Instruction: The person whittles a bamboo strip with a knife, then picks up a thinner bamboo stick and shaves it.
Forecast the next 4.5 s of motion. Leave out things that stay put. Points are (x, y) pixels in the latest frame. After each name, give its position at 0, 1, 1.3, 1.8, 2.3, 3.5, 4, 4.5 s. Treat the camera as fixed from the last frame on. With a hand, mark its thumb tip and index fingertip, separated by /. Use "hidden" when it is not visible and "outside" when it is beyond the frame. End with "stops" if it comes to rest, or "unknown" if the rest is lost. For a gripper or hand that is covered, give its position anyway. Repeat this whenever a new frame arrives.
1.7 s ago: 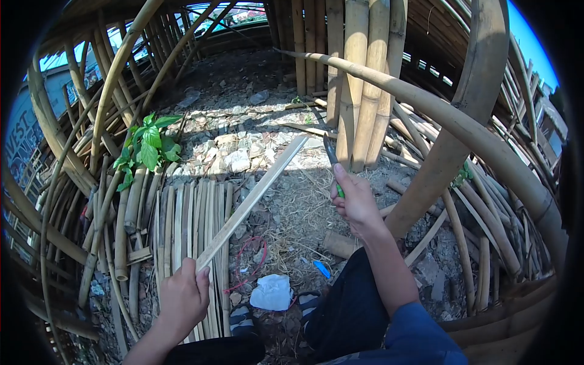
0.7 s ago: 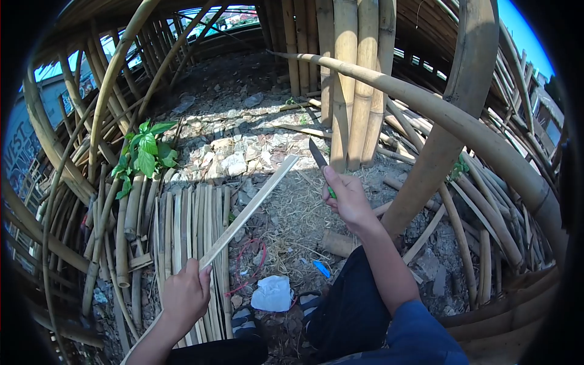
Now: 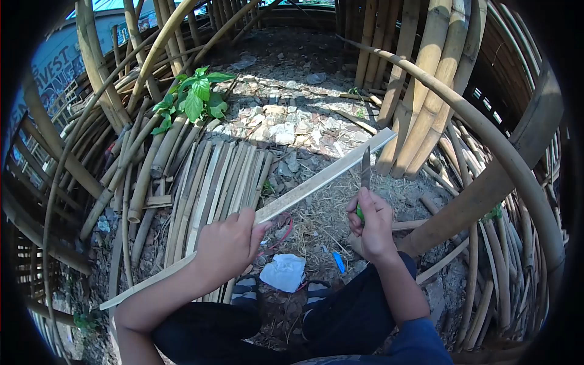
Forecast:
flat pale bamboo strip: (265, 214) (287, 233) (285, 238) (297, 209) (302, 200) (291, 195) (298, 211) (281, 211)
knife with green handle: (364, 186) (363, 188) (372, 188) (336, 199) (283, 229) (350, 171) (288, 226) (302, 208)
left hand: (262, 224)/(245, 226) (248, 221)/(268, 261) (242, 238)/(255, 277) (261, 228)/(255, 243) (267, 226)/(266, 243) (254, 223)/(252, 241) (266, 232)/(263, 245) (257, 232)/(251, 241)
right hand: (361, 190)/(350, 209) (342, 188)/(349, 194) (353, 184)/(361, 190) (340, 202)/(324, 208) (287, 228)/(290, 254) (353, 172)/(350, 197) (289, 229)/(292, 251) (306, 209)/(307, 235)

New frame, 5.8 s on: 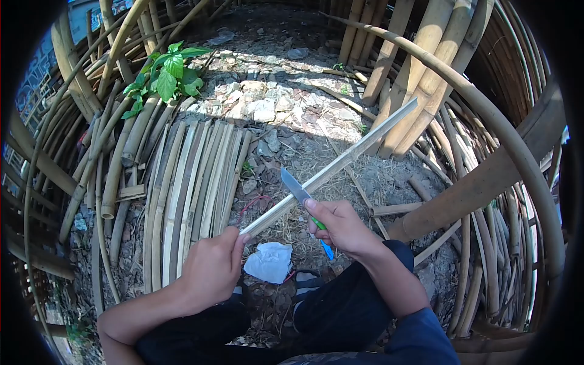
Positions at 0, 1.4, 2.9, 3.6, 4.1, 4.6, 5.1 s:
flat pale bamboo strip: (277, 211) (289, 200) (283, 190) (278, 208) (288, 197) (284, 202) (292, 201)
knife with green handle: (304, 199) (319, 192) (320, 190) (307, 200) (294, 214) (316, 192) (310, 207)
left hand: (242, 237)/(233, 249) (238, 239)/(225, 250) (231, 235)/(225, 252) (237, 238)/(234, 260) (233, 239)/(230, 263) (230, 240)/(229, 266) (228, 242)/(227, 269)
right hand: (312, 195)/(315, 226) (324, 193)/(325, 227) (324, 195)/(321, 223) (310, 199)/(312, 229) (298, 217)/(306, 244) (320, 197)/(321, 226) (315, 208)/(320, 237)

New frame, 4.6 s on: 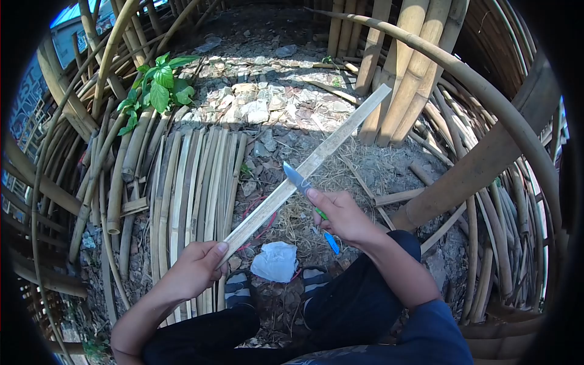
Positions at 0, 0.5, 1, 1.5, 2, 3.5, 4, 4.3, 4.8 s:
flat pale bamboo strip: (274, 201) (281, 199) (280, 201) (283, 195) (278, 224) (244, 208) (252, 200) (255, 202) (258, 201)
knife with green handle: (306, 188) (299, 203) (322, 174) (284, 220) (331, 185) (303, 190) (247, 240) (243, 245) (246, 245)
left hand: (224, 243)/(225, 269) (222, 245)/(223, 272) (224, 247)/(223, 272) (221, 246)/(221, 273) (246, 238)/(250, 267) (220, 223)/(233, 245) (218, 232)/(227, 246) (218, 237)/(226, 251) (219, 242)/(227, 258)
right hand: (310, 192)/(315, 222) (304, 204)/(314, 233) (327, 175)/(329, 206) (290, 221)/(299, 250) (312, 187)/(304, 200) (306, 192)/(294, 207) (248, 241)/(269, 265) (246, 245)/(268, 270) (250, 247)/(272, 263)

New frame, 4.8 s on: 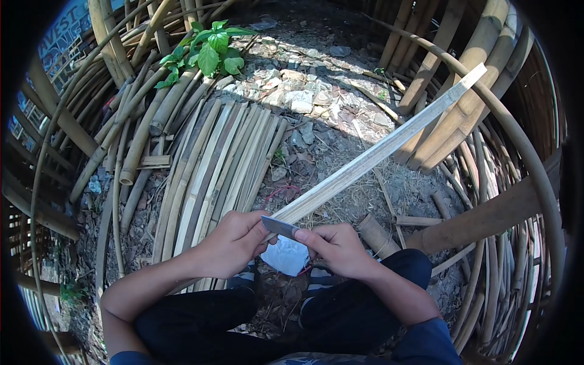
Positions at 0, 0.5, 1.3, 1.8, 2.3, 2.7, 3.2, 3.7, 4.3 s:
knife with green handle: (292, 232) (301, 227) (318, 213) (298, 230) (309, 225) (392, 171) (352, 187) (347, 189) (314, 216)
right hand: (300, 234)/(310, 255) (309, 228)/(320, 248) (327, 215)/(339, 235) (308, 230)/(314, 257) (317, 226)/(328, 246) (394, 173)/(386, 205) (351, 195)/(344, 227) (353, 190)/(351, 226) (324, 217)/(330, 243)

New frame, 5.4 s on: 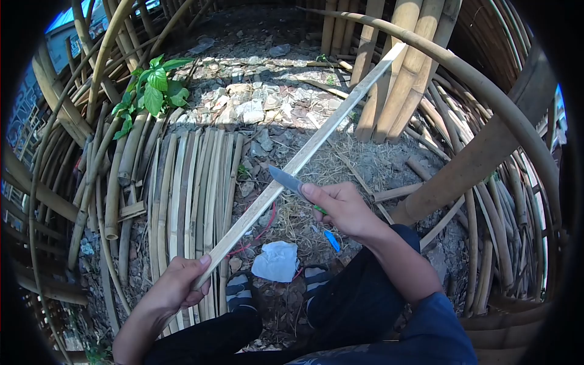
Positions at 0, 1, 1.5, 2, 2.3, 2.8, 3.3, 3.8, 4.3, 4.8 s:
flat pale bamboo strip: (281, 181) (290, 177) (295, 175) (294, 174) (294, 175) (293, 175) (295, 182) (296, 164) (322, 185) (313, 211)
knife with green handle: (299, 187) (318, 177) (312, 188) (339, 158) (328, 170) (330, 166) (327, 173) (379, 148) (392, 177) (371, 180)
left hand: (207, 255)/(204, 291) (209, 255)/(209, 290) (209, 257)/(208, 292) (209, 257)/(205, 294) (210, 256)/(206, 294) (211, 259)/(207, 295) (212, 261)/(210, 296) (204, 260)/(203, 299) (185, 267)/(182, 292) (215, 258)/(205, 240)
right hand: (305, 185)/(312, 218) (325, 178)/(326, 208) (321, 183)/(331, 217) (346, 156)/(356, 193) (334, 165)/(344, 200) (335, 163)/(338, 198) (336, 168)/(347, 202) (384, 140)/(368, 167) (399, 134)/(393, 147) (377, 144)/(371, 158)

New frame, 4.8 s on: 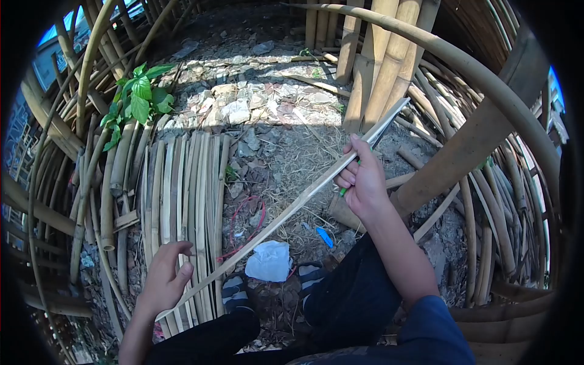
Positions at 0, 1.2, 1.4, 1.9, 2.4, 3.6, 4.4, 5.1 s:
flat pale bamboo strip: (290, 212) (223, 241) (218, 245) (216, 245) (214, 246) (218, 245) stops
knife with green handle: (350, 175) (249, 223) (265, 200) (249, 231) (276, 193) (277, 201) (267, 209) (255, 225)
left hand: (195, 265)/(187, 246) (224, 253)/(215, 254) (217, 256)/(210, 258) (215, 257)/(206, 259) (211, 261)/(200, 263) (212, 263)/(200, 265) (217, 261)/(203, 261) (220, 261)/(208, 263)
right hand: (354, 137)/(349, 152) (253, 220)/(271, 248) (266, 204)/(281, 232) (252, 230)/(272, 253) (280, 194)/(295, 223) (281, 201)/(297, 228) (271, 210)/(288, 236) (260, 221)/(283, 250)

